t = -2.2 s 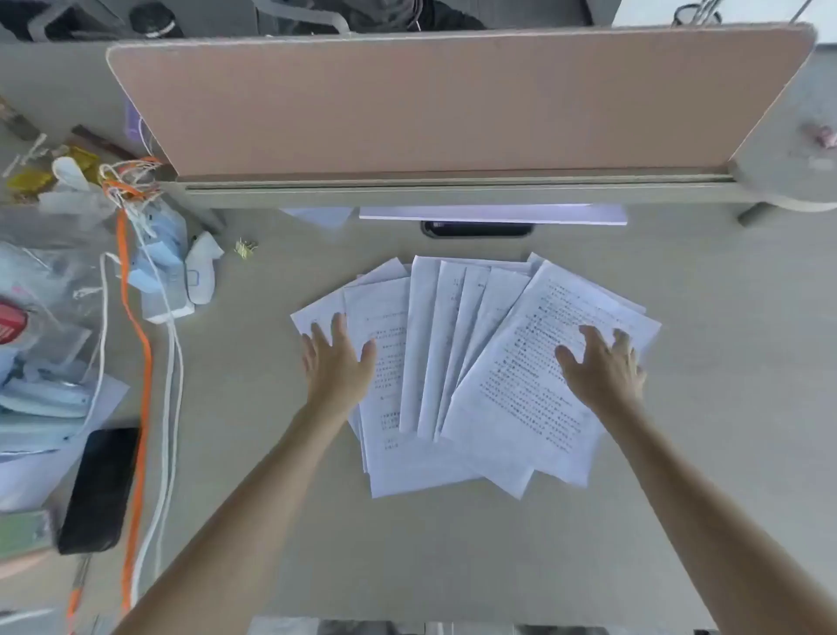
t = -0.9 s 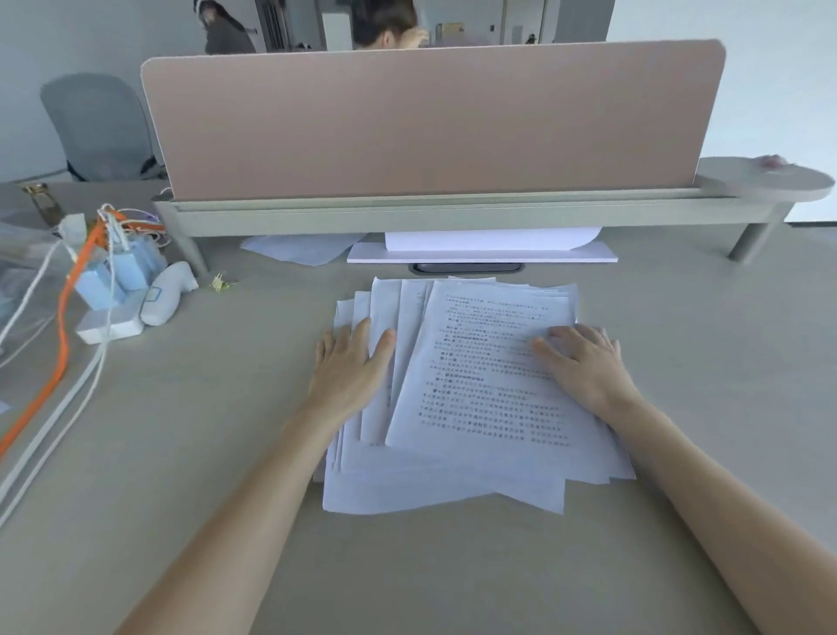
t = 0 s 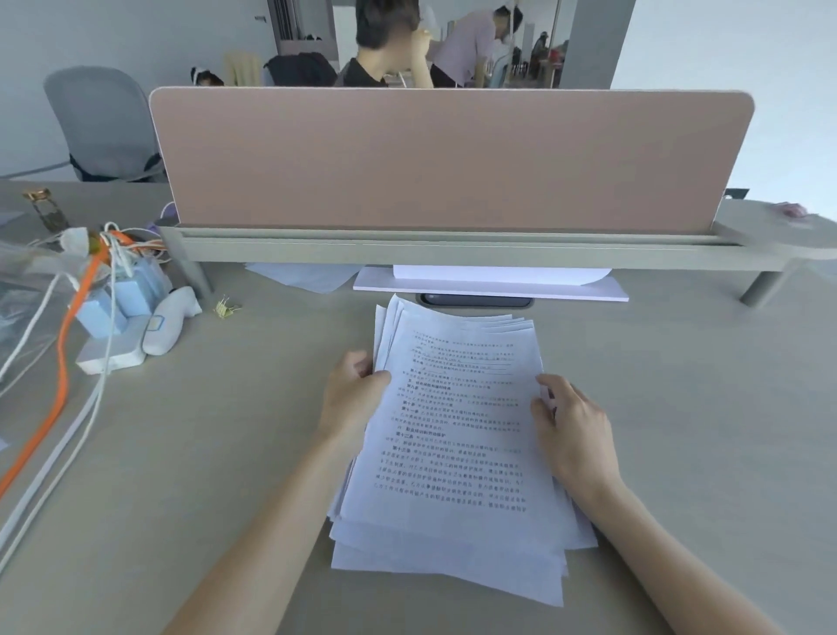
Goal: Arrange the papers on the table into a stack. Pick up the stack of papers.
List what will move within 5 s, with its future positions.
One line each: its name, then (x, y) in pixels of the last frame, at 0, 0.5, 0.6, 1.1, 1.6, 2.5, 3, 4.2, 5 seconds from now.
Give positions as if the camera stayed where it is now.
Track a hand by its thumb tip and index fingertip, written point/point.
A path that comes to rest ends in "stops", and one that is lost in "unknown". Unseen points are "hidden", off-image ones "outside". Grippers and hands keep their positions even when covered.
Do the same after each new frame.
stack of printed white papers: (455, 443) (460, 443) (457, 432) (468, 271) (453, 309) (472, 344) (479, 352) (474, 296) (514, 432)
left hand: (384, 376)/(385, 360) (416, 386)/(403, 334) (410, 378)/(400, 329) (379, 282)/(390, 259) (398, 327)/(398, 318) (412, 330)/(414, 294) (415, 342)/(422, 311) (431, 336)/(431, 326) (456, 412)/(466, 410)
right hand: (543, 401)/(539, 378) (538, 410)/(534, 381) (538, 402)/(544, 371) (571, 294)/(566, 284) (539, 314)/(533, 292) (584, 174)/(665, 48) (584, 184)/(608, 188) (534, 338)/(537, 341) (605, 454)/(583, 447)

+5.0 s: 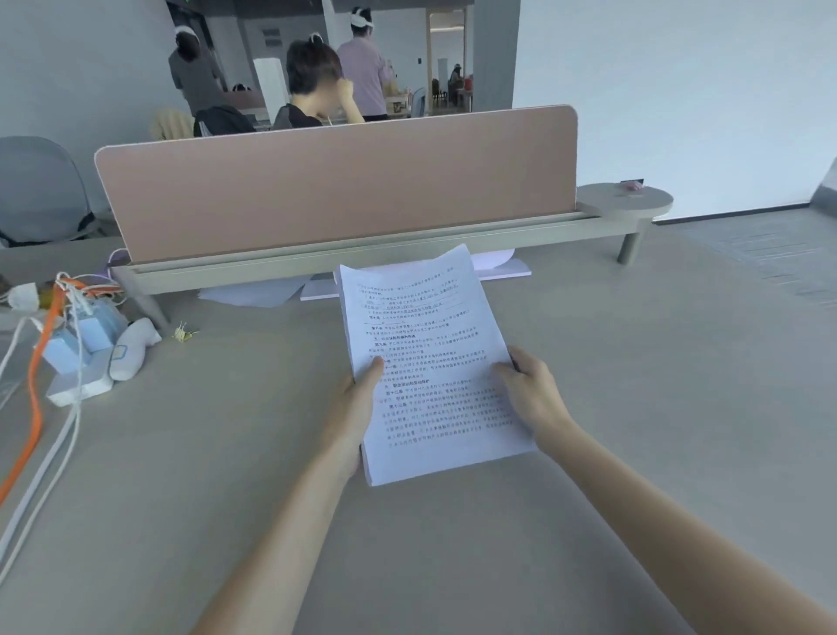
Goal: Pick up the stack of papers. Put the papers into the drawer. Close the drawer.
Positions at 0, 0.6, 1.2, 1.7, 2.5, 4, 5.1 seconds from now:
stack of printed white papers: (429, 367) (750, 580) outside outside outside outside hidden
left hand: (382, 358)/(394, 360) (686, 591)/(687, 576) outside outside outside outside outside
right hand: (502, 374)/(488, 375) outside outside outside outside outside outside

